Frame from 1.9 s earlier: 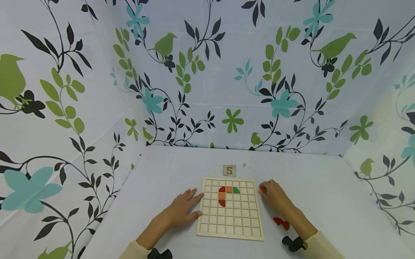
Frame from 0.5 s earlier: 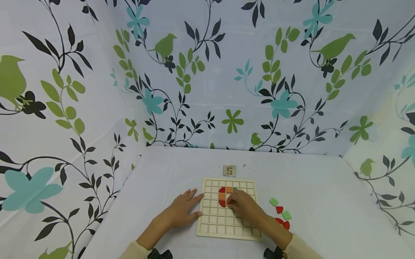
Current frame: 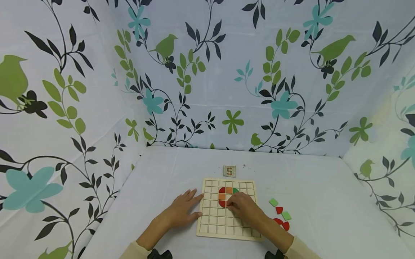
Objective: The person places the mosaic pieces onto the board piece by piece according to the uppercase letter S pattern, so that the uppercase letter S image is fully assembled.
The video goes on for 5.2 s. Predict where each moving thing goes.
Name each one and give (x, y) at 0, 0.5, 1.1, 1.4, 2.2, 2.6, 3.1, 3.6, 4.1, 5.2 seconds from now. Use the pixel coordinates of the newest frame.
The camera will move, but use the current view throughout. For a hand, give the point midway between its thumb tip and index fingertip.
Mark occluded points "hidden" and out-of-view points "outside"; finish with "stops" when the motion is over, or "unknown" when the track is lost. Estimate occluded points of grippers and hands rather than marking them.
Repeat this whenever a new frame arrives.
red quarter-circle tile: (279, 210) (279, 210) (279, 210) (279, 211) (279, 206) (281, 203) (280, 199) (266, 190) (241, 201) (237, 206)
right hand: (223, 206) (234, 202) (275, 203) (275, 205) (273, 207) (275, 203) (274, 200) (260, 192) (235, 204) (236, 204)

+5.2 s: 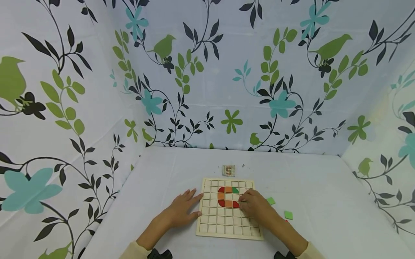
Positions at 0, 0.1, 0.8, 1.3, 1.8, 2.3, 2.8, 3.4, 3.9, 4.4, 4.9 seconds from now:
light green square tile: (271, 201) (271, 201) (270, 199) (270, 201) (268, 199) (259, 195) (238, 211) stops
right hand: (236, 203) (241, 200) (260, 201) (266, 201) (262, 199) (253, 196) (235, 212) (234, 214) (237, 214) (272, 215) (278, 227)

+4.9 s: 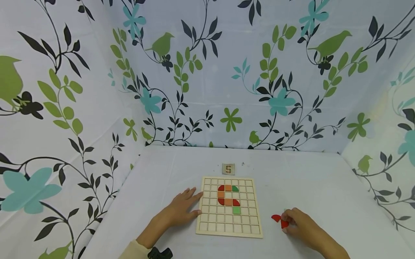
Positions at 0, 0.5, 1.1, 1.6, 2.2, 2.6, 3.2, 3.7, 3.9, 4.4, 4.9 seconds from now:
red quarter-circle tile: (284, 224) (278, 224) (243, 213) (236, 217) stops
light green square tile: (288, 213) (288, 213) (288, 213) (288, 213) (288, 213) (288, 213) (288, 213) (288, 213) (288, 213) (286, 210) (279, 204)
right hand: (277, 225) (269, 226) (237, 216) (231, 221) (232, 219) (251, 203) (278, 208) (278, 211) (280, 211) (280, 211) (272, 205)

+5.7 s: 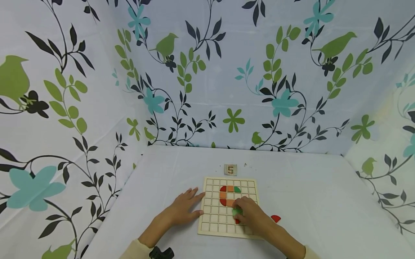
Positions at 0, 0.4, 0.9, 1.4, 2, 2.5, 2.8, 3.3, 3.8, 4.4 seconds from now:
light green square tile: (236, 212) (232, 218) stops
red quarter-circle tile: (276, 218) (276, 218) (276, 218) (276, 218) (276, 217) (276, 216) (276, 214) (273, 211) (271, 205) (246, 201)
right hand: (230, 213) (225, 219) (225, 221) (226, 221) (252, 216) (269, 216) (268, 215) (269, 212) (267, 207) (243, 202)

